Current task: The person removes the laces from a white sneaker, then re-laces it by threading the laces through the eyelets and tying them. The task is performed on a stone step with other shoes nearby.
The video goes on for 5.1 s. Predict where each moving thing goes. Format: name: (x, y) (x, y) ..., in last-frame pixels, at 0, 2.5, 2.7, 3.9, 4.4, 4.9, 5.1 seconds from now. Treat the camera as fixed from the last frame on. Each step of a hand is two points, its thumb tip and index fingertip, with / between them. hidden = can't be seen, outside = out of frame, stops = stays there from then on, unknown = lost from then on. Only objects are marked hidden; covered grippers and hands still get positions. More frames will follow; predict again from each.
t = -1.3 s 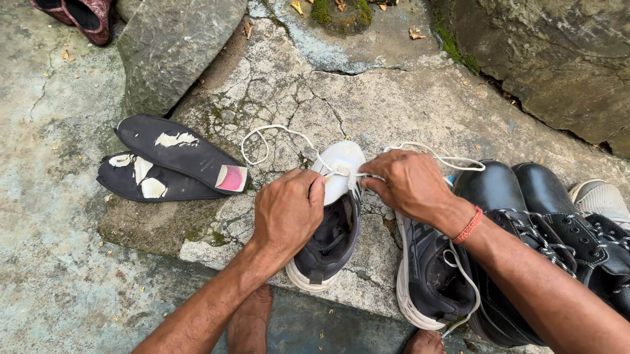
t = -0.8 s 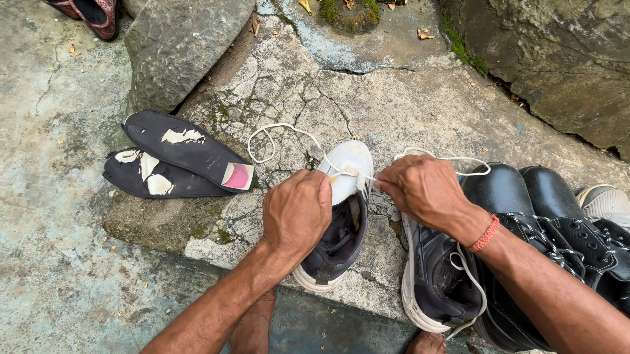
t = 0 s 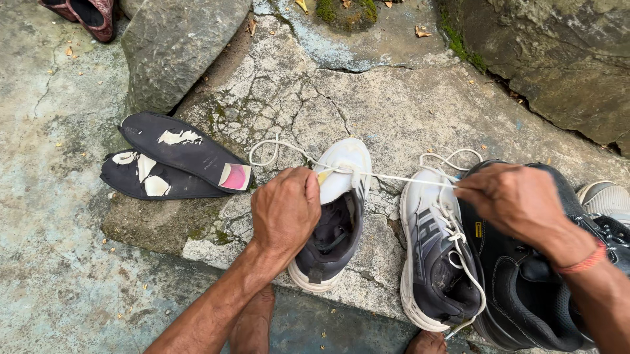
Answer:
white and gray sneaker: (439, 248) (439, 248) (439, 248) (439, 248) (439, 248) (435, 245) (411, 245)
white shoelace: (359, 174) hidden (583, 186) (334, 137) (332, 144) (274, 149) (274, 149)
left hand: (312, 177)/(309, 185) (329, 179)/(318, 177) (358, 142)/(349, 116) (303, 145)/(304, 147) (304, 163)/(304, 161) (322, 165)/(317, 152) (339, 205)/(321, 156)

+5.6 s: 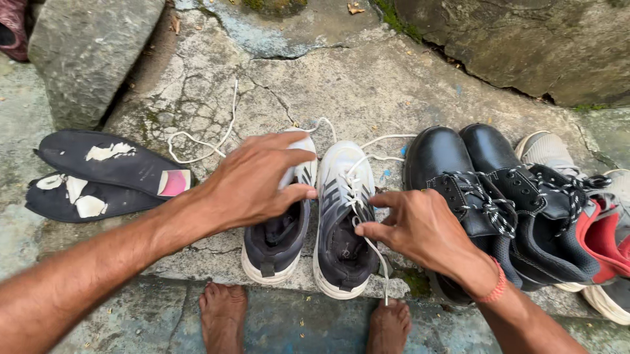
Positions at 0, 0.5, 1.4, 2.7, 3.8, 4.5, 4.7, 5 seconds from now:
white and gray sneaker: (278, 211) (289, 177) stops
white and gray sneaker: (345, 218) (350, 216) (356, 209) (354, 213) (362, 224) (347, 228) stops
white shoelace: (354, 200) (359, 213) (362, 193) (375, 202) (379, 196) (352, 205) (357, 206) (362, 208)
left hand: (308, 197)/(310, 157) (360, 209)/(352, 193) (355, 211)/(352, 194) (351, 208)/(352, 203) (369, 173)/(362, 198) (276, 129)/(221, 63) (358, 243)/(341, 187) (344, 230)/(335, 208)
right hand: (355, 232)/(374, 201) (379, 256)/(384, 255) (369, 201)/(370, 200) (447, 206)/(452, 166) (395, 261)/(406, 256) (372, 256)/(379, 230) (445, 229)/(447, 199) (538, 94)/(559, 80)

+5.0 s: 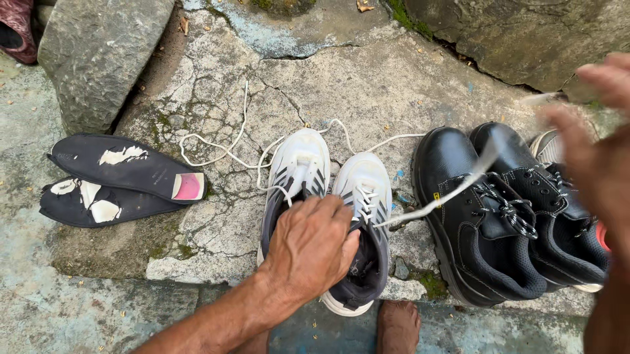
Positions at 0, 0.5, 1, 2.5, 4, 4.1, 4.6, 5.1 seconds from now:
white and gray sneaker: (359, 234) (359, 217) (361, 222) stops
white shoelace: (372, 216) (362, 197) (362, 197) (348, 193) (355, 199) (355, 200) (379, 207) (375, 215)
left hand: (353, 237)/(343, 215) (337, 220)/(339, 183) (340, 214)/(331, 202) (341, 217)/(335, 206) stops
right hand: (557, 99)/(579, 84) (386, 232)/(389, 203) (394, 241)/(392, 224) (358, 217)/(362, 210) (355, 223)/(359, 209) (358, 221)/(358, 210) (459, 210)/(454, 236) (402, 234)/(408, 241)

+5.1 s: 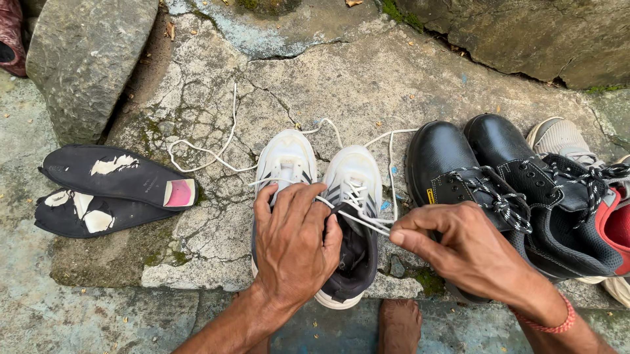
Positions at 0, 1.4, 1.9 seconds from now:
left hand: (331, 221)/(325, 211) (329, 224)/(328, 198) (335, 224)/(346, 203)
right hand: (393, 238)/(401, 244) (563, 342)/(563, 350) (380, 235)/(384, 228)

